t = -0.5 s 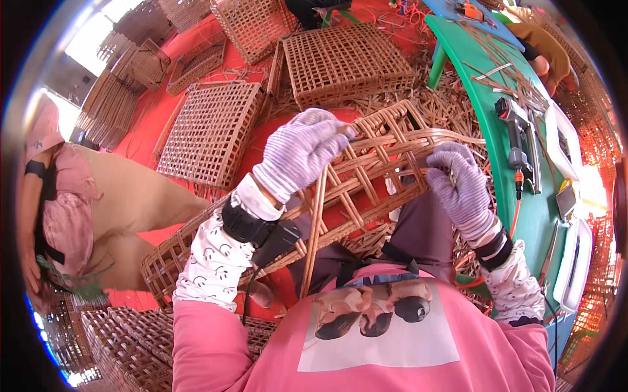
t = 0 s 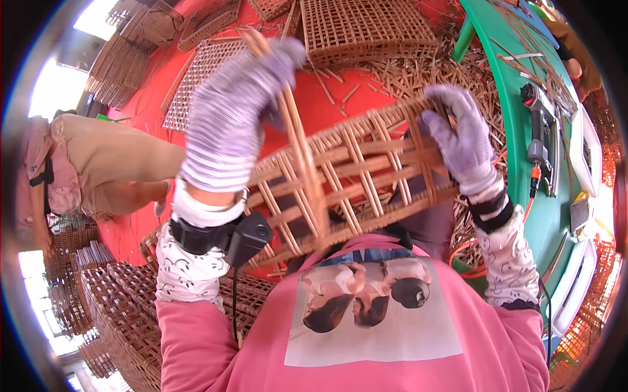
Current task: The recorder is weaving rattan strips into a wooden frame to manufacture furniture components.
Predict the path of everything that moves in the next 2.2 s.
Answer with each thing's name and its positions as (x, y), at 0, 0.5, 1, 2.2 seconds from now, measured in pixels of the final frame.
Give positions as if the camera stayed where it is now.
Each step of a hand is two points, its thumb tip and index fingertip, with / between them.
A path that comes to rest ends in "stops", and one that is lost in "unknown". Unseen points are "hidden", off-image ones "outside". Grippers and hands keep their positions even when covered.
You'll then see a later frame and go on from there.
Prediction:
long woven rattan frame panel: (299, 191) (287, 130) (283, 123) (284, 91)
bunch of long rattan strips: (298, 139) (317, 145) (324, 125) (382, 137)
left hand: (275, 60)/(292, 56) (300, 70)/(310, 67) (299, 64)/(307, 59) (342, 119)/(339, 108)
right hand: (427, 114)/(431, 93) (408, 48)/(409, 34) (389, 119)/(392, 88) (400, 195)/(389, 192)

